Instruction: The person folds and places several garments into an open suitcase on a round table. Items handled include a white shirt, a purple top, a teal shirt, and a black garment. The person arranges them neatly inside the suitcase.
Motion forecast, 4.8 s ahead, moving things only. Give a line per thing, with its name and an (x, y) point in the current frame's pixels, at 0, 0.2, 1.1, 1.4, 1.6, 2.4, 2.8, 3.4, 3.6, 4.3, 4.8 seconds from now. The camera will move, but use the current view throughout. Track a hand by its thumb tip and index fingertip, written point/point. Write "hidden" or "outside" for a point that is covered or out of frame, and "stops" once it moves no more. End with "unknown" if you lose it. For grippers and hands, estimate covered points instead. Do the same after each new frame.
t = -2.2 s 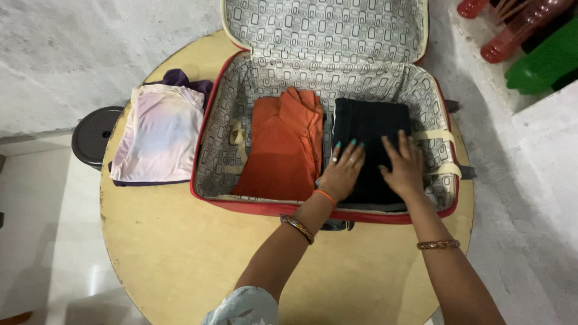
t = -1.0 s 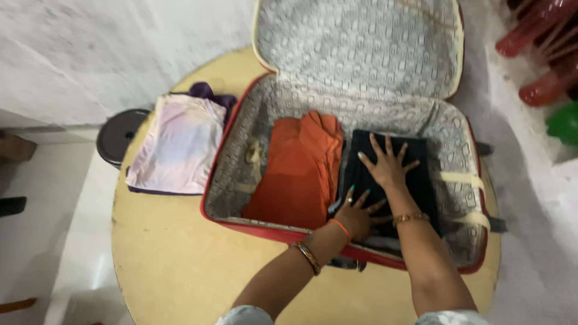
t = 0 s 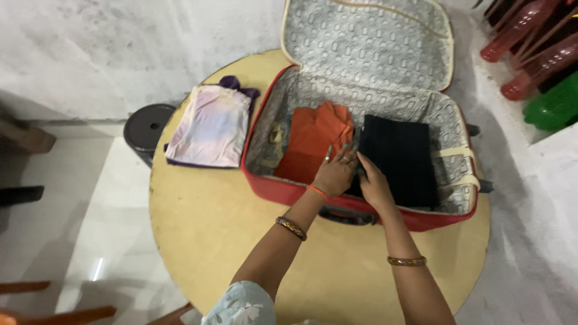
left hand: (350, 175)/(357, 156) (338, 175)/(341, 153) (260, 150)/(262, 127) (218, 144)/(221, 123) (203, 143)/(206, 124) (203, 144)/(201, 130) (200, 125)/(203, 110) (192, 120)/(189, 102) (197, 117)/(199, 101) (209, 136)/(206, 118) (210, 147)/(205, 130)
right hand: (363, 173)/(360, 153) (343, 172)/(342, 148) (262, 147)/(260, 124) (221, 142)/(217, 116) (210, 143)/(210, 123) (229, 159)/(235, 143) (236, 161)/(241, 146) (233, 155)/(237, 140) (233, 153)/(233, 137) (232, 150)/(235, 139) (247, 126)/(251, 116)

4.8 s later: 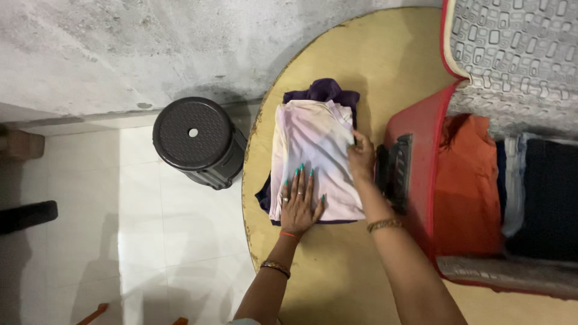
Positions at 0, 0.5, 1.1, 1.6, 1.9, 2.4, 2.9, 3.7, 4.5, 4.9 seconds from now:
white pastel tie-dye shirt: (315, 159) (315, 158) (313, 161) (318, 162) (315, 164) (315, 160) (316, 159) (318, 161) (315, 164) (314, 171)
left hand: (321, 198)/(309, 173) (322, 198)/(308, 170) (320, 199)/(307, 170) (325, 201)/(311, 174) (296, 222)/(271, 205) (277, 211)/(269, 209) (281, 204)/(273, 200) (291, 184)/(296, 171) (286, 191)/(292, 173) (295, 191)/(292, 164)
right hand: (349, 147)/(353, 131) (344, 130)/(349, 110) (289, 125)/(287, 108) (335, 191)/(342, 170) (345, 204)/(358, 187) (349, 201)/(351, 200) (356, 196)/(355, 196) (348, 164)/(348, 175) (344, 168)/(352, 167) (331, 191)/(350, 158)

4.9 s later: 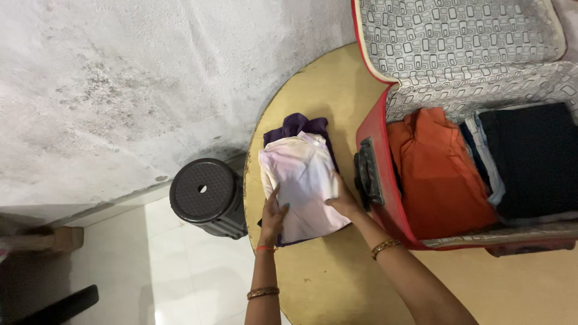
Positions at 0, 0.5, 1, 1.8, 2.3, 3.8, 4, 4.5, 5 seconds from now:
white pastel tie-dye shirt: (303, 187) (303, 197) (320, 218) (394, 237) (513, 245) (432, 164) stops
left hand: (288, 206)/(281, 185) (281, 218)/(278, 191) (297, 235)/(290, 198) (372, 274)/(368, 216) (508, 283)/(505, 220) (407, 179)/(399, 162) (404, 187)/(398, 163) (396, 195)/(393, 183) (415, 209)/(410, 200)
right hand: (325, 202)/(331, 169) (327, 210)/(323, 175) (353, 233)/(347, 189) (450, 270)/(450, 208) outside (477, 181)/(467, 150) (474, 199)/(462, 161) (482, 202)/(461, 181) (476, 218)/(469, 204)

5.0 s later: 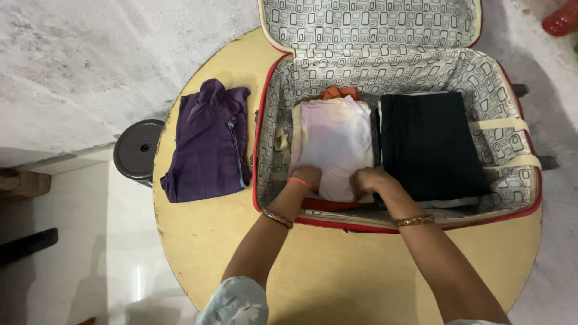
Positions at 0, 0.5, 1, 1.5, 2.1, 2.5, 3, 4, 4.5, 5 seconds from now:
left hand: (312, 187)/(312, 178) (312, 201)/(308, 191) (330, 192)/(332, 174) (335, 198)/(333, 174) (328, 198)/(331, 174) (290, 193)/(298, 170) (232, 175)/(236, 150) (201, 169)/(186, 150) (194, 167)/(179, 154) (196, 164)/(189, 161)
right hand: (358, 200)/(359, 188) (353, 200)/(363, 191) (340, 192)/(339, 181) (340, 199)/(339, 178) (335, 194)/(339, 175) (303, 199)/(308, 175) (242, 186)/(244, 157) (233, 186)/(251, 168) (233, 180)/(243, 177) (237, 174)/(242, 164)

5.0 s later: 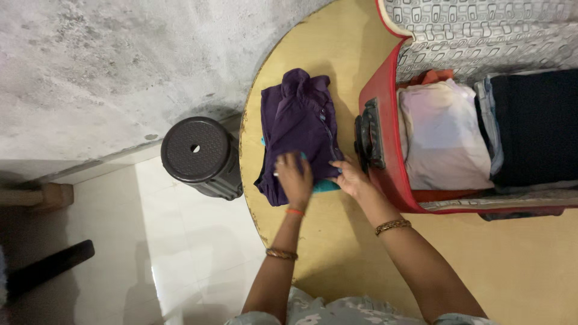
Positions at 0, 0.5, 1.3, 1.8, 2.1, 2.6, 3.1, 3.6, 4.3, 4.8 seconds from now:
purple top: (298, 135) (296, 139) (297, 144) (297, 147) (298, 150) (307, 157) (323, 169) (352, 183) (429, 203) (496, 211)
left hand: (304, 156)/(293, 153) (297, 176)/(302, 170) (267, 153)/(271, 148) (275, 156)/(269, 145) (273, 158)/(268, 140) (273, 151)/(272, 131) (279, 160)/(279, 132) (306, 166)/(303, 132) (391, 192)/(386, 147) (460, 191)/(457, 149)
right hand: (332, 162)/(330, 151) (332, 158)/(327, 146) (328, 153)/(332, 152) (312, 140)/(311, 137) (318, 148)/(317, 140) (325, 152)/(319, 136) (344, 157)/(340, 140) (382, 173)/(377, 145) (469, 195)/(460, 162) (549, 204)/(538, 172)

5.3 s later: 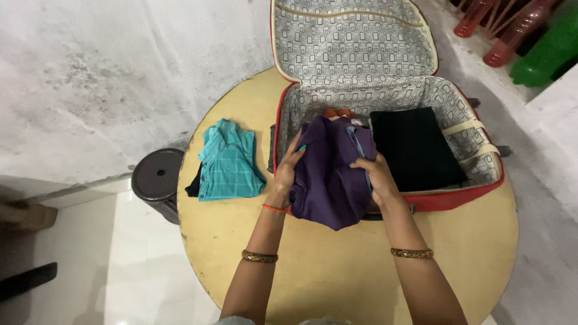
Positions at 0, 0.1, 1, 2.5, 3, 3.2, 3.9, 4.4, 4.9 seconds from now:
purple top: (332, 172) (334, 169) (337, 149) (338, 115) (336, 144) (336, 151) (333, 155) (335, 152) (335, 150)
left hand: (303, 150)/(305, 130) (305, 148)/(308, 129) (310, 130)/(311, 119) (304, 99)/(308, 89) (311, 138)/(313, 133) (314, 146)/(317, 148) (316, 129)/(305, 134) (325, 127)/(309, 118) (311, 131)/(306, 112)
right hand: (354, 164)/(350, 149) (356, 163)/(352, 149) (357, 137)/(354, 130) (362, 97)/(358, 98) (360, 143)/(357, 141) (358, 154)/(356, 152) (357, 127)/(352, 138) (350, 120)/(348, 124) (350, 127)/(366, 111)

